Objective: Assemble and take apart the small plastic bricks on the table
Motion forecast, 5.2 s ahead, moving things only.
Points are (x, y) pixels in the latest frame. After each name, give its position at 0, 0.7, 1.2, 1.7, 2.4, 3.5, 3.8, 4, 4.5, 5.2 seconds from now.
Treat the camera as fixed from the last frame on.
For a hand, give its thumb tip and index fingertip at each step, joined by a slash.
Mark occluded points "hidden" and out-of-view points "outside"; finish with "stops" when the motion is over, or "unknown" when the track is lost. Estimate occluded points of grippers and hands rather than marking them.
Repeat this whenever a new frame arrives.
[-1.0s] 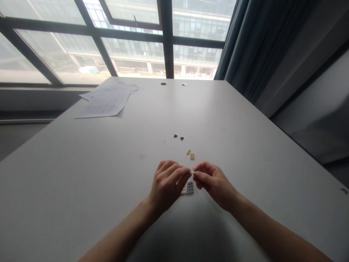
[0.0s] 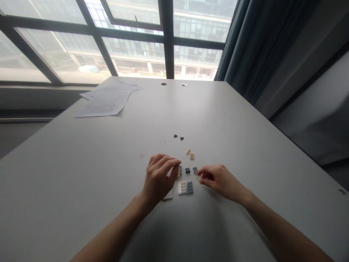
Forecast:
small narrow tan plate: (188, 151) (188, 151) (185, 150) (183, 149) (173, 150) (166, 161) stops
small square tan plate: (192, 156) (192, 156) (192, 156) (191, 154) (190, 149) (168, 161) stops
small white brick: hidden hidden hidden hidden hidden (165, 167) (165, 167) (165, 167) (166, 164) (177, 160)
left hand: (178, 166)/(181, 167) (179, 165)/(181, 164) (185, 154)/(191, 148) (183, 152)/(185, 150) (170, 153)/(175, 151) (164, 162)/(166, 158) (163, 163)/(166, 156) (160, 159)/(164, 155) (159, 160)/(162, 160) (155, 168)/(162, 170)
right hand: (200, 181)/(196, 178) (205, 165)/(205, 166) (203, 163)/(202, 159) (191, 159)/(189, 155) (193, 148)/(187, 151) (172, 160)/(168, 160) (172, 159)/(169, 158) (171, 163)/(167, 161) (168, 164)/(167, 165) (179, 160)/(178, 161)

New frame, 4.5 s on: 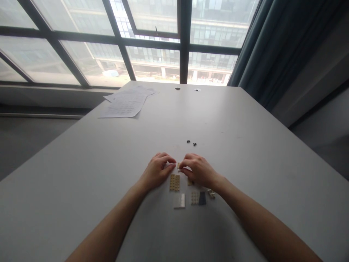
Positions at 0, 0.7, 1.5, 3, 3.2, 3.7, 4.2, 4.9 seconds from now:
small white brick: (179, 170) (191, 166) stops
tiny black clip piece: (188, 141) (188, 141) (188, 141) (187, 165) (187, 164) (200, 162) stops
tiny black clip piece: (195, 144) (195, 144) (195, 144) (206, 157) (208, 159) (207, 161) (208, 158) (204, 159)
left hand: (173, 164)/(175, 165) (169, 172)/(175, 175) (182, 148)/(183, 142) (192, 168)/(187, 167) (191, 168)/(187, 166) (200, 166)/(202, 164) (203, 159)/(204, 155) (206, 161)/(206, 156)
right hand: (182, 169)/(180, 171) (193, 166)/(192, 167) (196, 147)/(196, 140) (207, 156)/(206, 156) (208, 158)/(207, 157) (212, 162)/(206, 161) (210, 158)/(208, 157) (206, 158)/(205, 160)

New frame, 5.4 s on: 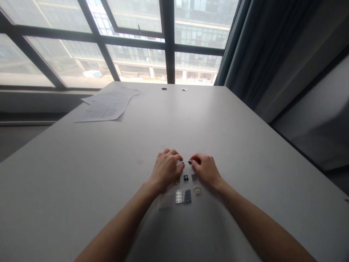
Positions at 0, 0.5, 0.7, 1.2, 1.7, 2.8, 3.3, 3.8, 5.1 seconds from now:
tiny black clip piece: (183, 163) (184, 163) (185, 164) (185, 165) (185, 165) (185, 165) (185, 165) (185, 165) (220, 153)
left hand: (183, 164)/(183, 162) (184, 164)/(185, 164) (185, 165)/(186, 165) (178, 153)/(177, 153) (120, 159)/(125, 162) (101, 168)/(111, 168) (159, 172)/(161, 161) (166, 171)/(168, 164) (210, 154)/(208, 154)
right hand: (191, 161)/(189, 163) (192, 164)/(189, 161) (191, 165)/(188, 163) (194, 160)/(192, 155) (202, 154)/(202, 154) (226, 154)/(223, 157) (196, 166)/(195, 160) (189, 168)/(186, 162) (222, 154)/(219, 153)

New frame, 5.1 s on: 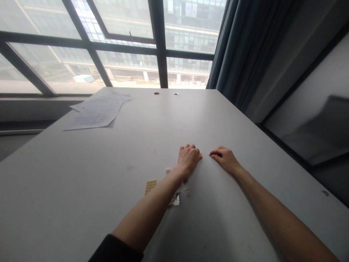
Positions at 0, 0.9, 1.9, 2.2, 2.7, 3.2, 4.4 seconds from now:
small white brick: (167, 170) (167, 170) (168, 170) (209, 152) (218, 153) stops
left hand: (201, 156)/(199, 156) (201, 156)/(200, 152) (154, 175)/(156, 172) (150, 173)/(152, 172) (149, 176)/(151, 173) (151, 196)/(155, 182) (156, 194)/(160, 181)
right hand: (212, 155)/(210, 154) (213, 155)/(211, 152) (170, 169)/(169, 170) (209, 152)/(209, 153) (220, 153)/(219, 153) (202, 167)/(198, 164) (196, 174)/(191, 173)

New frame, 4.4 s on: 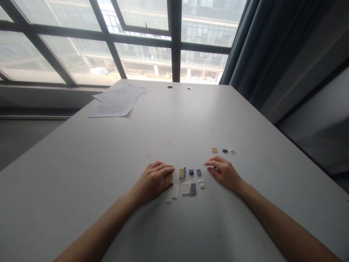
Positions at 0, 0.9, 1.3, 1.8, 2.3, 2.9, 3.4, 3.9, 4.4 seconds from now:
large tan plate: (169, 178) (167, 179) (185, 161) (201, 160) (214, 159) stops
left hand: (172, 182)/(175, 170) (169, 183)/(173, 172) (190, 167)/(191, 156) (218, 164)/(219, 160) (213, 167)/(213, 154) (214, 164)/(216, 157) (192, 160)/(192, 152) (184, 177)/(188, 167) (184, 173)/(188, 167)
right hand: (210, 168)/(205, 166) (210, 168)/(205, 167) (222, 159)/(219, 158) (226, 158)/(223, 158) (221, 162)/(219, 158) (220, 162)/(217, 159) (218, 164)/(214, 160) (209, 170)/(205, 166) (201, 174)/(196, 171)

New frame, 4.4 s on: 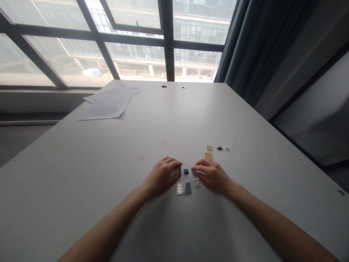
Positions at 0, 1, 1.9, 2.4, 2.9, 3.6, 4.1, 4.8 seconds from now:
tan and gray plate: (178, 170) hidden (219, 158) stops
small square gray plate: (194, 172) hidden (226, 157) stops
square black brick: (186, 171) (186, 171) (186, 171) (186, 171) (236, 161) (232, 156) stops
left hand: (179, 173)/(183, 166) (219, 161)/(222, 156) (179, 158)/(178, 152) (181, 192)/(185, 186) (178, 186)/(181, 184) (171, 185)/(174, 182) (164, 204)/(168, 185) (168, 197)/(171, 187)
right hand: (196, 173)/(191, 170) (228, 157)/(224, 156) (228, 160)/(223, 157) (192, 176)/(185, 175) (240, 163)/(236, 163) (236, 158)/(234, 153) (222, 174)/(217, 169) (212, 188)/(205, 184)

